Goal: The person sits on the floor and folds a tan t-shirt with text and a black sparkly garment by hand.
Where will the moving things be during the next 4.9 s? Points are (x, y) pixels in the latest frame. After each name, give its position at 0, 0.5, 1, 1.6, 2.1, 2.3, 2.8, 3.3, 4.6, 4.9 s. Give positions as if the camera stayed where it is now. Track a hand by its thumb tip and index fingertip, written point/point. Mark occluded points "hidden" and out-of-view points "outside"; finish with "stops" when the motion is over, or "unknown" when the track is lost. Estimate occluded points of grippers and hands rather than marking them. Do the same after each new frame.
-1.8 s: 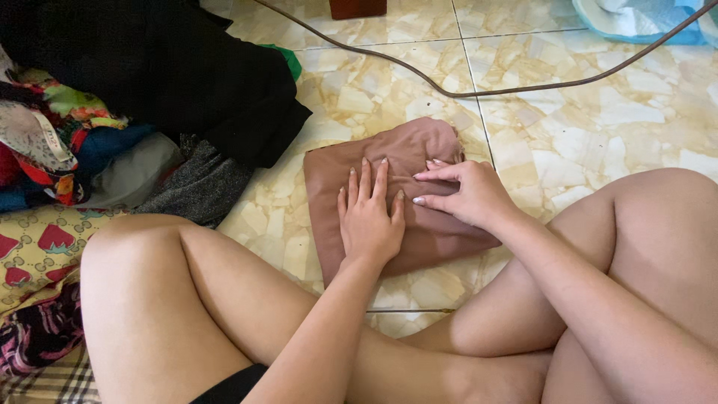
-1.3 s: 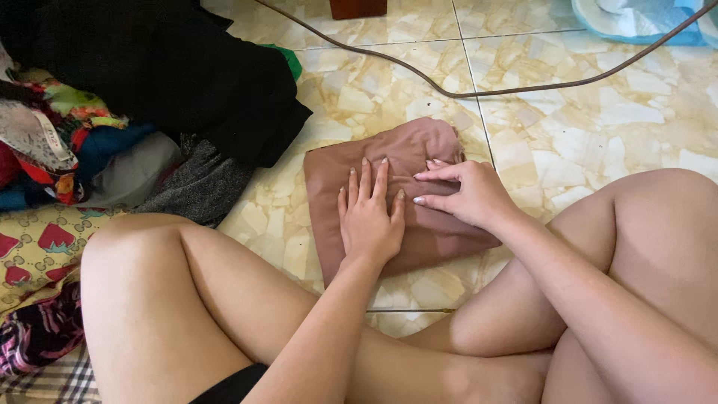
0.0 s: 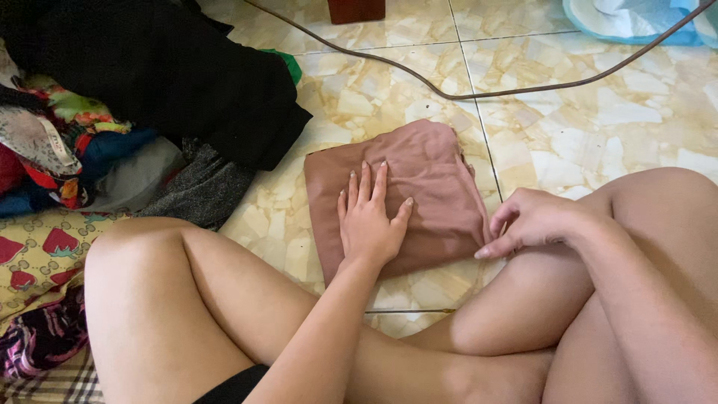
right hand: (479, 261)/(498, 255) (494, 255)/(502, 251) (490, 258)/(499, 253) (469, 227)/(481, 199) (475, 228)/(475, 202) (475, 227)/(481, 201) (470, 231)/(486, 210) (473, 230)/(481, 223) (480, 231)/(489, 231) (479, 231)/(490, 234)

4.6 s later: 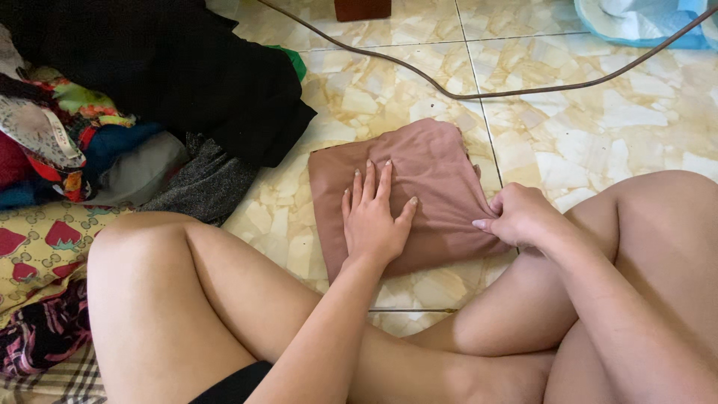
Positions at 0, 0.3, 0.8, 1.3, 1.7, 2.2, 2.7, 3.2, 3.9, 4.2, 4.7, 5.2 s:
left hand: (415, 208)/(390, 169) (415, 208)/(390, 170) (415, 209)/(390, 169) (415, 209)/(390, 170) (415, 209)/(390, 170) (414, 209)/(389, 170) (414, 209)/(389, 170) (414, 210)/(389, 171) (413, 211)/(388, 171) (407, 212)/(381, 178) (401, 216)/(381, 180) (406, 203)/(374, 174)
right hand: (483, 231)/(491, 231) (481, 231)/(492, 235) (478, 231)/(492, 237) (478, 231)/(491, 236) (479, 229)/(492, 234) (481, 230)/(490, 227) (464, 207)/(476, 208) (474, 208)/(479, 206) (484, 206)/(489, 203) (485, 207)/(492, 203) (379, 184)/(392, 153) (409, 163)/(420, 137)

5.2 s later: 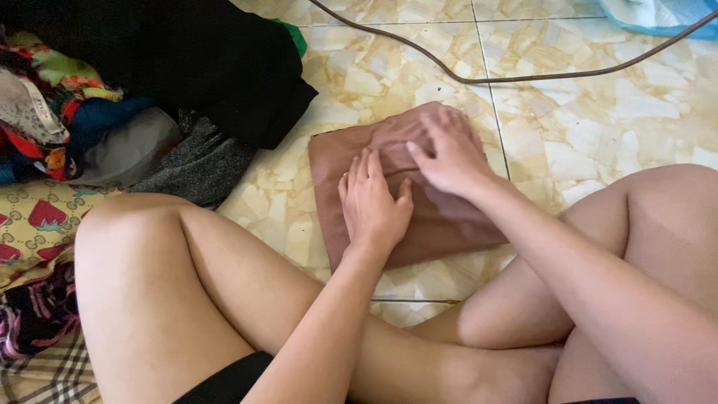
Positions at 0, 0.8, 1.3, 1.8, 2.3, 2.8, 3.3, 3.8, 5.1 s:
folded pinkish-tan t-shirt: (405, 186) (408, 193) (404, 205) stops
left hand: (409, 191)/(376, 159) (332, 187)/(325, 209) (290, 153)/(284, 152) (324, 161)/(317, 158) (324, 156)/(316, 157) (338, 157)/(325, 163) (336, 156)/(327, 160) (334, 155)/(329, 160) (330, 153)/(326, 159)
right hand: (413, 149)/(425, 122) (468, 199)/(486, 185) (464, 212)/(473, 197) (460, 210)/(469, 202) stops

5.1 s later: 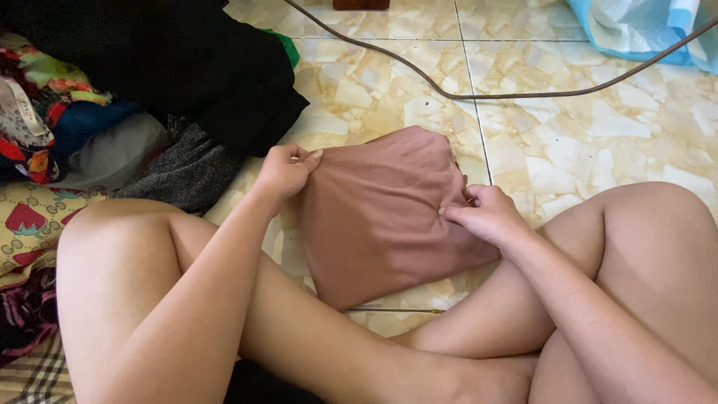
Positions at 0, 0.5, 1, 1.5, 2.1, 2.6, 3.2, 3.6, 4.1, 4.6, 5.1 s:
left hand: (320, 162)/(316, 168) (322, 158)/(317, 166) (322, 167)/(316, 170) (323, 169)/(316, 174) (315, 157)/(314, 163) (307, 146)/(308, 153) stops

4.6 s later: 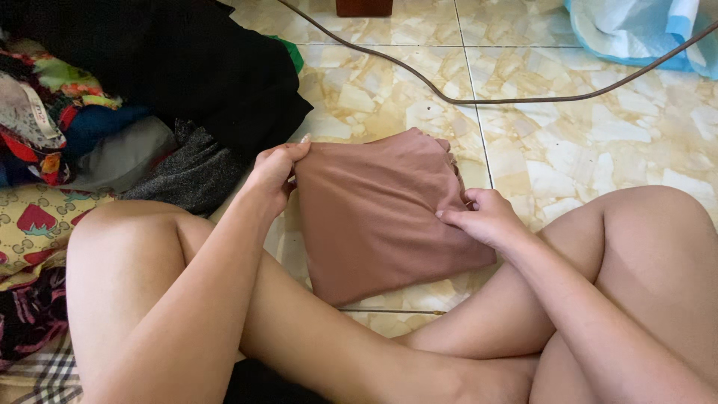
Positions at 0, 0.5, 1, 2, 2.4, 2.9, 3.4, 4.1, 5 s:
left hand: (309, 149)/(310, 154) (309, 149)/(311, 153) (309, 149)/(311, 153) (310, 147)/(312, 149) (310, 146)/(312, 149) (309, 148)/(310, 151) (311, 148)/(312, 152) (311, 149)/(312, 154) (297, 171)/(284, 179)

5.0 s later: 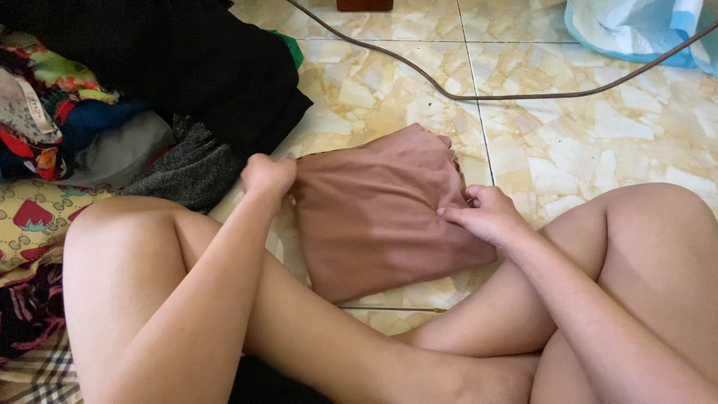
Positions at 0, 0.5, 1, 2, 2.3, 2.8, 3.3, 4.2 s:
folded pinkish-tan t-shirt: (389, 213) (389, 212) (390, 213) (417, 189) (454, 148) outside outside outside
left hand: (296, 168)/(283, 176) (289, 159)/(287, 171) (292, 177)/(269, 178) (412, 163)/(401, 169) (436, 105)/(445, 102) (637, 142)/(653, 146) outside (607, 152)/(609, 171)
right hand: (443, 220)/(452, 212) (446, 220)/(454, 213) (446, 221)/(455, 211) (467, 196)/(467, 218) (506, 197)/(498, 185) outside outside outside

